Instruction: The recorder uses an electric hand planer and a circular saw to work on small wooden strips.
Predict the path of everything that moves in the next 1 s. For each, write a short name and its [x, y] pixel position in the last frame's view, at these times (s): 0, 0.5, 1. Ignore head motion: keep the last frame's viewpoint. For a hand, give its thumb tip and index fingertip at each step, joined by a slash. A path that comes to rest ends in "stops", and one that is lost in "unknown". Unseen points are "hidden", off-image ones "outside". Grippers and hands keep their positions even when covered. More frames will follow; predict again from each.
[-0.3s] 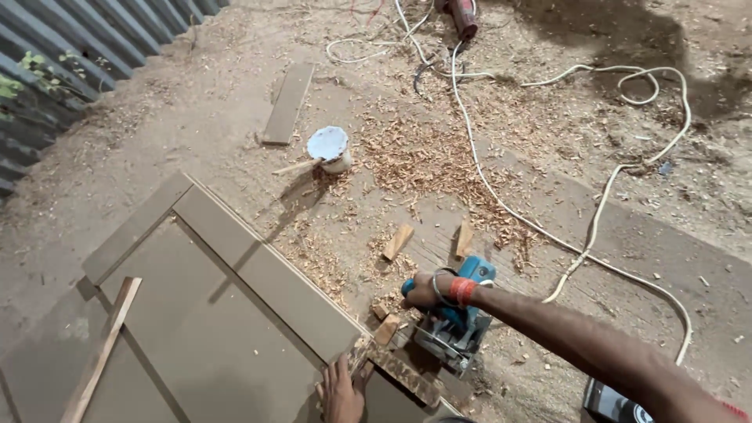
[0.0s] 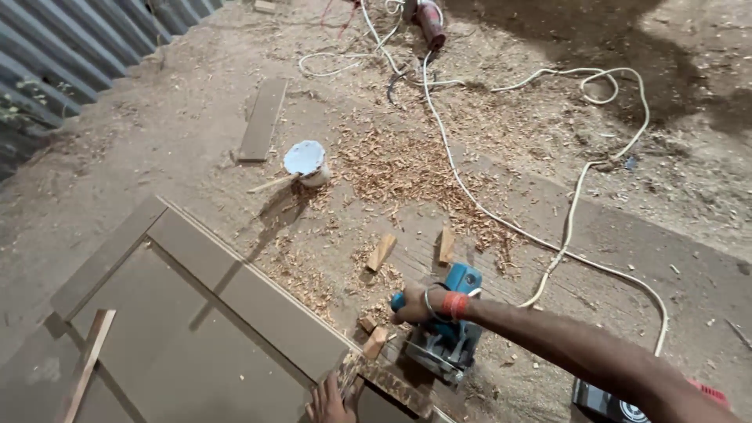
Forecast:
blue circular saw: [445, 328] [472, 344] [471, 350]
right hand: [393, 320]/[413, 319] [444, 349]/[450, 339] [440, 354]/[454, 347]

